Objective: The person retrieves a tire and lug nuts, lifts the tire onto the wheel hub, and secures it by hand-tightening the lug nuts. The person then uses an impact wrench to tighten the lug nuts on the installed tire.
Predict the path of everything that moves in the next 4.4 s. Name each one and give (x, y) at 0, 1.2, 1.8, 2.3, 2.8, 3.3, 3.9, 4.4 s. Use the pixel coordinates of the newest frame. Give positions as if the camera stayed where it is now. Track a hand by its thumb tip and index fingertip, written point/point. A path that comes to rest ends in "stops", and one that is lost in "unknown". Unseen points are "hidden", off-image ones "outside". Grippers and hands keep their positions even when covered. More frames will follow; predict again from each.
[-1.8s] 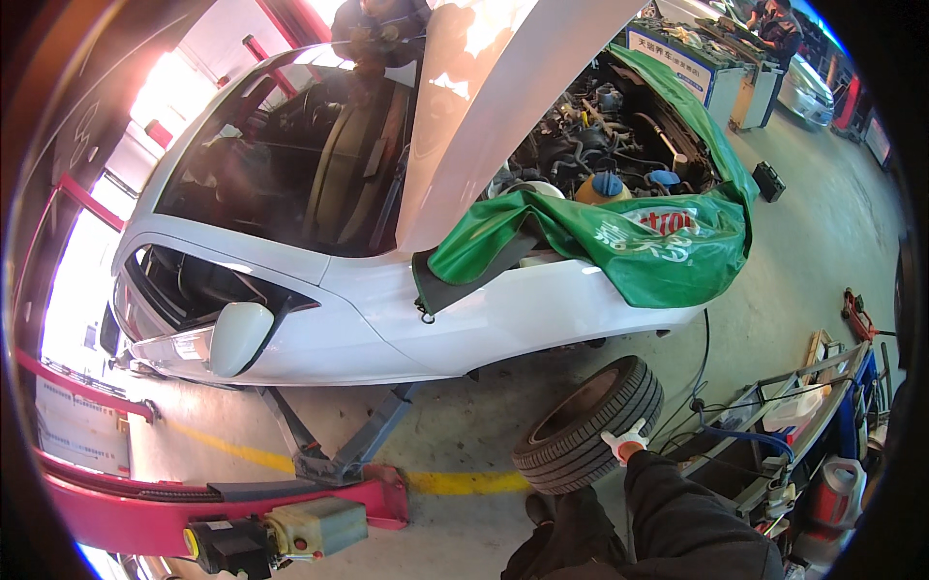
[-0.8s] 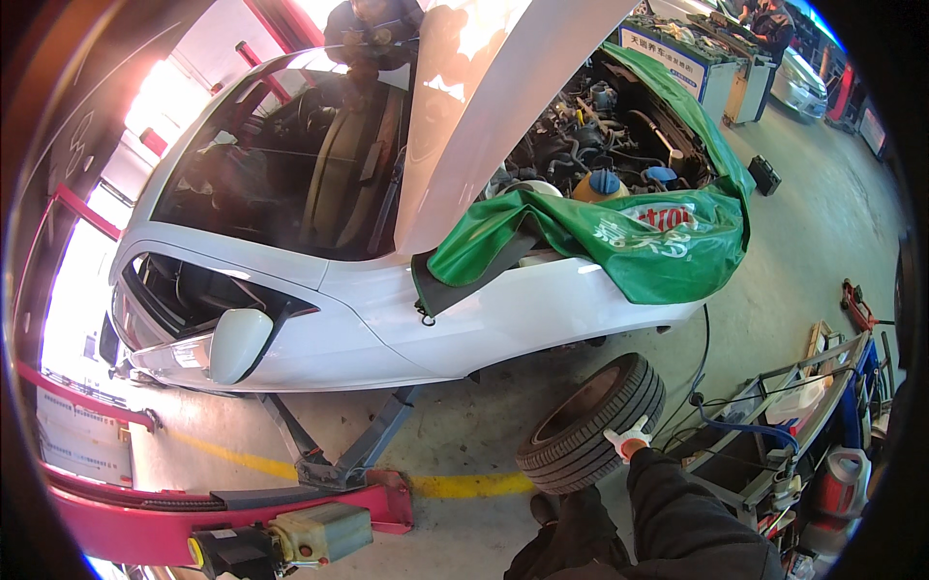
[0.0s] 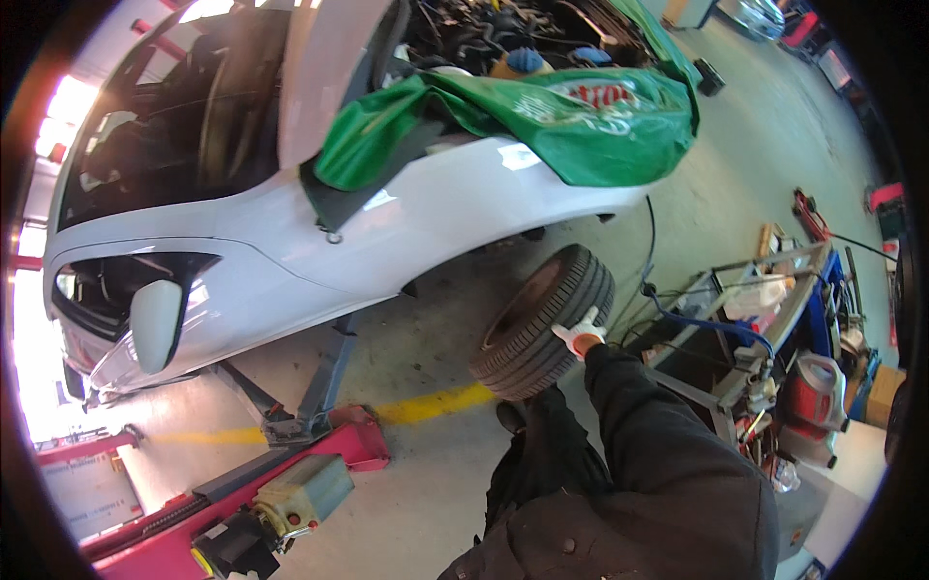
car wheel with black tire and silver rim: (543, 322) (545, 309) (552, 295) (550, 286) (534, 286) (519, 302) (554, 300) (549, 299)
metal deep socket: hidden hidden (596, 235) (614, 244) (630, 302) (620, 295) (646, 251) (657, 313)
handful of lug nuts: hidden hidden hidden hidden (456, 271) (417, 321) hidden hidden
left hand: (248, 575)/(238, 578) (250, 569)/(244, 579) (501, 352)/(507, 353) (508, 321)/(514, 318) (444, 254)/(456, 263) (403, 315)/(413, 314) (518, 364)/(521, 357) (504, 306)/(506, 300)
right hand: (557, 330)/(599, 312) (563, 303)/(598, 287) (591, 239)/(603, 234) (607, 249)/(615, 240) (622, 303)/(631, 290) (611, 296)/(617, 287) (635, 253)/(640, 248) (646, 312)/(653, 308)

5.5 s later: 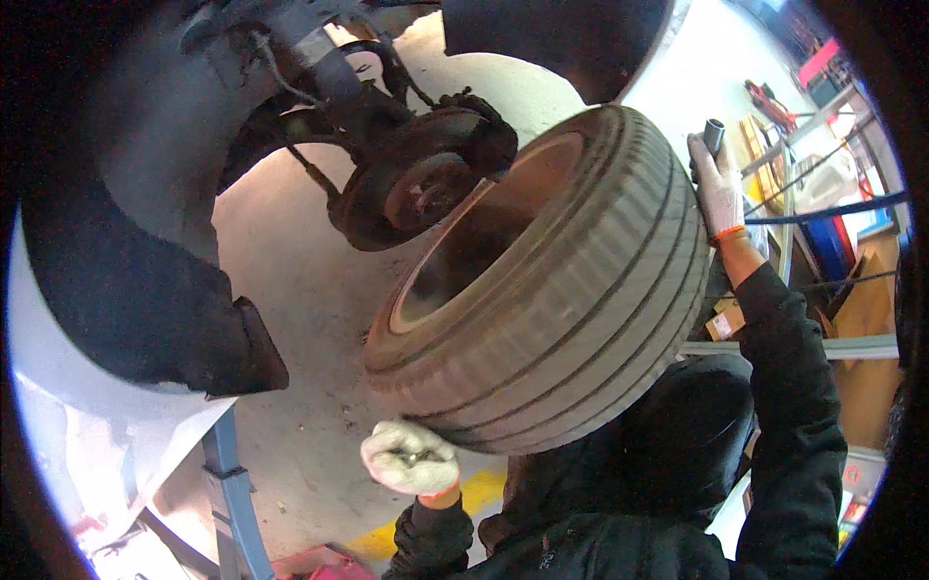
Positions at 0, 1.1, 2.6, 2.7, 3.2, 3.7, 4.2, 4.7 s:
car wheel with black tire and silver rim: (540, 287) (461, 212) (469, 241) (469, 242) (464, 240) (429, 185) (427, 196) (418, 185)
metal deep socket: (711, 139) (617, 69) hidden hidden hidden (538, 235) (522, 220) (523, 194)
left hand: (389, 453)/(412, 437) (258, 350)/(274, 341) (398, 375)/(405, 361) (404, 370)/(411, 356) (416, 365)/(423, 352) (426, 297)/(420, 292) (409, 309)/(403, 301) (397, 308)/(394, 303)
right hand: (695, 139)/(693, 135) (632, 40)/(607, 54) (591, 231)/(562, 233) (592, 223)/(569, 227) (588, 245)/(584, 251) (489, 185)/(510, 195) (459, 180)/(510, 177) (467, 157)/(512, 157)

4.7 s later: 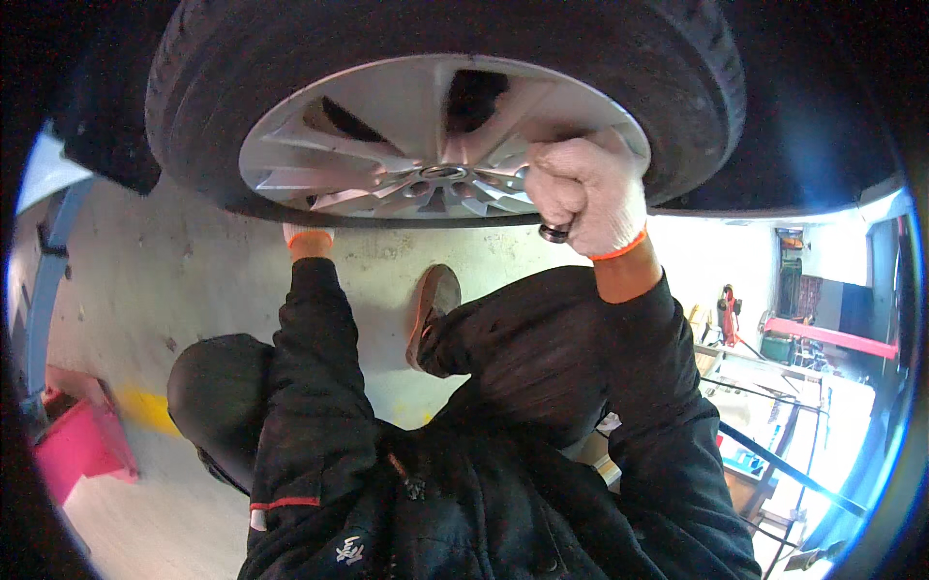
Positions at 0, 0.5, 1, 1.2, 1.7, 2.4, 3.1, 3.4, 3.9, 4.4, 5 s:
car wheel with black tire and silver rim: (446, 116) (450, 121) (449, 121) (450, 118) (451, 112) (469, 100) stops
metal deep socket: (555, 231) (565, 240) (563, 246) (562, 247) (565, 238) (561, 303) (386, 297) (377, 313) (444, 220) (439, 175) (452, 187)
handful of lug nuts: hidden hidden hidden hidden hidden (343, 284) (312, 302) (326, 299) (285, 251) outside hidden
left hand: (312, 198)/(314, 190) (282, 183)/(287, 174) (271, 175)/(276, 164) (275, 166)/(279, 159) (270, 161)/(279, 146) (348, 249)/(366, 234) (352, 242)/(354, 254) (366, 248)/(356, 251) (290, 139)/(292, 169) unknown
right hand: (543, 150)/(580, 193) (554, 168)/(587, 210) (550, 182)/(572, 214) (552, 178)/(571, 208) (554, 169)/(587, 202) (590, 277)/(584, 282) (404, 326)/(398, 267) (364, 347)/(376, 286) (427, 228)/(433, 212) (439, 167)/(449, 174) (448, 179)/(454, 181)

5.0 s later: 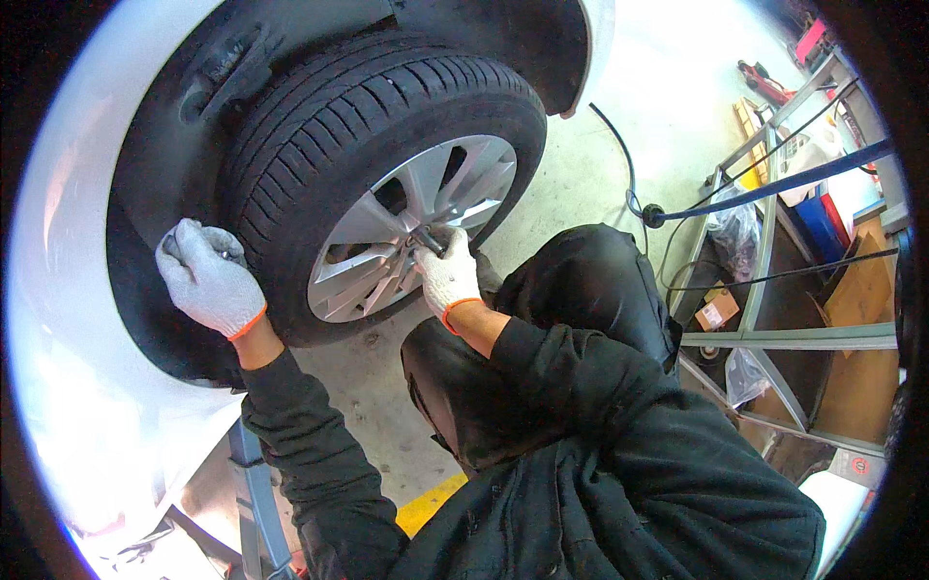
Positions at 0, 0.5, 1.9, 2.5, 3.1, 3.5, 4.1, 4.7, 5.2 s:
handful of lug nuts: (174, 246) (189, 195) hidden hidden hidden hidden hidden hidden hidden
left hand: (182, 220)/(198, 220) (201, 168)/(208, 178) (191, 312)/(207, 306) (182, 298)/(201, 296) (181, 297)/(204, 295) (177, 271)/(201, 277) (179, 283)/(206, 287) stops
right hand: (419, 241)/(431, 235) (439, 227)/(423, 239) (441, 218)/(436, 232) (430, 229)/(430, 237) (427, 236)/(434, 233) (437, 230)/(440, 230) (436, 226)/(423, 237) (441, 219)/(432, 230) (434, 224)/(426, 229)

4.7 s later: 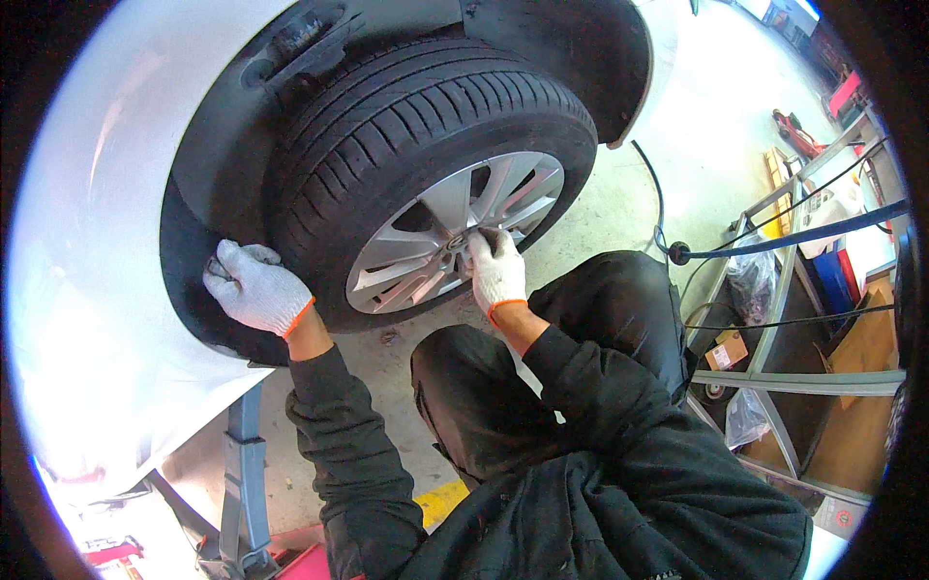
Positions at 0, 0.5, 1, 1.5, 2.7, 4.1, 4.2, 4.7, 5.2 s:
handful of lug nuts: hidden hidden hidden hidden (417, 359) (296, 337) (295, 331) stops
left hand: (220, 241)/(243, 251) (219, 245)/(244, 254) (219, 246)/(243, 255) (220, 246)/(245, 256) (388, 336)/(408, 329) (268, 315)/(273, 294) stops
right hand: (485, 227)/(474, 237) (477, 231)/(468, 234) (477, 233)/(465, 235) (483, 228)/(467, 236) (488, 230)/(471, 239) (458, 239)/(466, 242) (472, 234)/(460, 243) (474, 232)/(462, 240) (465, 236)/(455, 244)

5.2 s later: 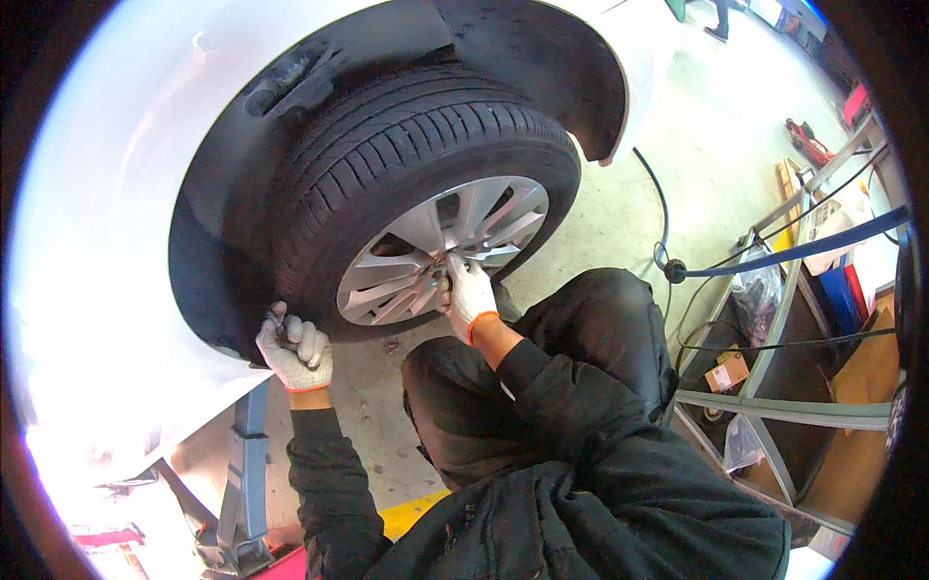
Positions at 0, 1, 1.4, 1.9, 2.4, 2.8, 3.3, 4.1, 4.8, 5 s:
metal deep socket: (454, 264) (440, 320) (475, 298) (475, 291) (460, 272) (464, 272) (467, 271) (471, 278) (490, 264) (479, 270)
handful of lug nuts: (286, 335) (422, 336) (451, 321) (456, 308) hidden hidden hidden hidden hidden hidden
left hand: (265, 320)/(279, 306) (406, 296)/(419, 287) (449, 281)/(455, 285) (462, 272)/(467, 285) (442, 313)/(446, 316) (450, 296)/(462, 303) (445, 295)/(456, 300) (461, 301)/(467, 300) (467, 284)/(478, 285) (461, 296)/(467, 295)
right hand: (454, 255)/(445, 262) (453, 328)/(462, 320) (479, 306)/(488, 301) (481, 296)/(485, 298) (466, 270)/(462, 278) (472, 268)/(471, 274) (473, 277)/(465, 286) (486, 274)/(476, 280) (506, 260)/(496, 267) (490, 269)/(487, 269)

